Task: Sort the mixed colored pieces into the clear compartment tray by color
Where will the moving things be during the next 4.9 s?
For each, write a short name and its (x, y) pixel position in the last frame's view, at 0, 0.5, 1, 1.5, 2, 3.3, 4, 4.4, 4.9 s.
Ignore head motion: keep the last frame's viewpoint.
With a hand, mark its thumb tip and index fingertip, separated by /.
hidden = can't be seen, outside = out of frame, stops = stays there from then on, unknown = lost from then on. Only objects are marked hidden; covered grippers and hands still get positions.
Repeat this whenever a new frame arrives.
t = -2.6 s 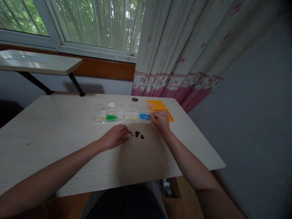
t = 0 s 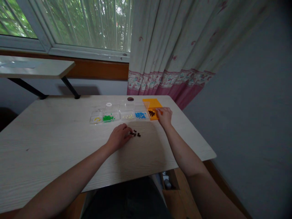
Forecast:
small dark brown bead: hidden hidden hidden (130, 131) (129, 131) (128, 130) (128, 125) (128, 128) (131, 127)
left hand: (132, 135)/(132, 133) (129, 134)/(132, 132) (131, 135)/(131, 133) (131, 135)/(131, 132) (128, 133)/(130, 132) (127, 131)/(128, 132) (129, 126)/(129, 127) (127, 128)/(128, 129) (127, 129)/(128, 128)
right hand: (157, 109)/(156, 110) (159, 109)/(157, 109) (157, 109)/(156, 109) (157, 109)/(155, 110) (156, 109)/(155, 110) (147, 112)/(145, 114) (133, 128)/(129, 125) (130, 130)/(126, 127) (132, 127)/(130, 127)

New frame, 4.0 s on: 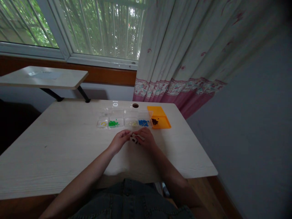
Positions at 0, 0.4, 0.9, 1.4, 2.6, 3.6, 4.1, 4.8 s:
small dark brown bead: (131, 133) (131, 135) (134, 135) (155, 121) hidden hidden hidden hidden
small dark brown bead: hidden hidden hidden hidden (131, 135) (130, 134) (131, 135) (148, 126)
left hand: (132, 133)/(133, 134) (130, 136)/(131, 136) (130, 136)/(131, 135) (130, 136)/(130, 134) (130, 135)/(129, 135) (129, 134)/(130, 135) (130, 134)/(131, 137) (132, 143)/(135, 139)
right hand: (136, 136)/(133, 133) (133, 137)/(130, 135) (135, 135)/(133, 134) (156, 123)/(155, 122) (165, 122)/(164, 123) (131, 138)/(129, 134) (133, 137)/(130, 136) (148, 127)/(148, 126)

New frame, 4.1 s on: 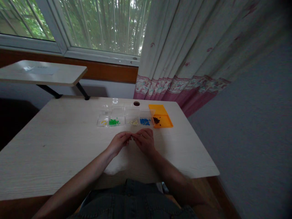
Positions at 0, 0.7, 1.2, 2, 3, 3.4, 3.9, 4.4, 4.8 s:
small dark brown bead: (132, 134) (149, 125) (159, 122) hidden hidden hidden hidden hidden hidden
small dark brown bead: hidden hidden hidden (134, 141) (132, 134) (133, 134) (134, 135) (134, 134) (147, 126)
left hand: (131, 133)/(132, 136) (133, 142)/(136, 139) (134, 141)/(135, 139) (133, 141)/(133, 140) (131, 134)/(130, 134) (133, 134)/(131, 136) (133, 135)/(131, 136) (132, 134)/(132, 135) (134, 141)/(135, 138)
right hand: (134, 137)/(131, 135) (150, 127)/(149, 125) (160, 123)/(160, 122) (165, 121)/(164, 121) (164, 121)/(162, 121) (138, 134)/(136, 129) (136, 136)/(134, 134) (137, 135)/(136, 135) (149, 127)/(149, 127)

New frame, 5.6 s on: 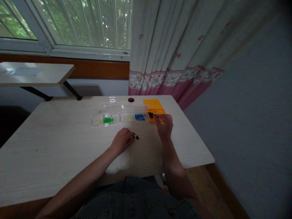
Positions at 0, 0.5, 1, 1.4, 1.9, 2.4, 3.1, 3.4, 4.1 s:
small dark brown bead: hidden (132, 136) (131, 135) (131, 134) (129, 131) (128, 130) (128, 131) (127, 130) (149, 116)
left hand: (133, 139)/(134, 137) (132, 137)/(132, 137) (131, 135)/(130, 136) (131, 134)/(129, 135) (128, 131)/(127, 132) (127, 130)/(126, 132) (128, 131)/(127, 133) (126, 130)/(127, 131) (134, 140)/(136, 136)
right hand: (156, 116)/(155, 116) (158, 116)/(157, 116) (156, 118)/(155, 119) (156, 118)/(155, 118) (147, 119)/(146, 118) (131, 133)/(130, 129) (130, 133)/(129, 132) (130, 133)/(129, 132) (150, 118)/(149, 117)

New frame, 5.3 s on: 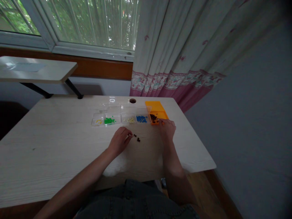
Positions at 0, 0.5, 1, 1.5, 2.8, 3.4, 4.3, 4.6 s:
small dark brown bead: (132, 135) (132, 134) (129, 131) (129, 130) (159, 117) hidden hidden hidden
small dark brown bead: hidden hidden hidden hidden hidden (134, 138) (129, 130) (129, 131)
left hand: (132, 135)/(132, 135) (131, 135)/(131, 134) (130, 132)/(129, 132) (128, 131)/(128, 135) (133, 140)/(135, 138) (133, 138)/(132, 139) (127, 130)/(126, 133) (128, 130)/(126, 134)
right hand: (160, 119)/(159, 120) (159, 118)/(158, 118) (132, 134)/(130, 130) (131, 133)/(129, 131) (159, 118)/(159, 117) (161, 118)/(160, 118) (131, 133)/(129, 131) (130, 134)/(129, 132)

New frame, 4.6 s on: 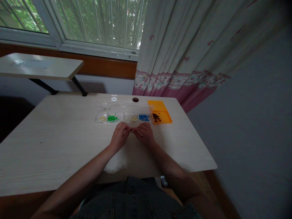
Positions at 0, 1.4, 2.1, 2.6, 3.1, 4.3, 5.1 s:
small dark brown bead: (131, 129) (165, 116) hidden hidden hidden hidden hidden
small dark brown bead: hidden hidden (135, 137) (132, 130) (131, 127) (162, 117) hidden
left hand: (130, 128)/(129, 132) (134, 136)/(137, 132) (135, 136)/(133, 137) (132, 130)/(131, 132) (130, 129)/(130, 132) (135, 136)/(137, 132) (137, 140)/(136, 139)
right hand: (133, 132)/(131, 130) (167, 116)/(166, 116) (165, 117)/(164, 117) (164, 117)/(162, 116) (133, 133)/(130, 126) (164, 118)/(163, 117) (173, 118)/(172, 116)

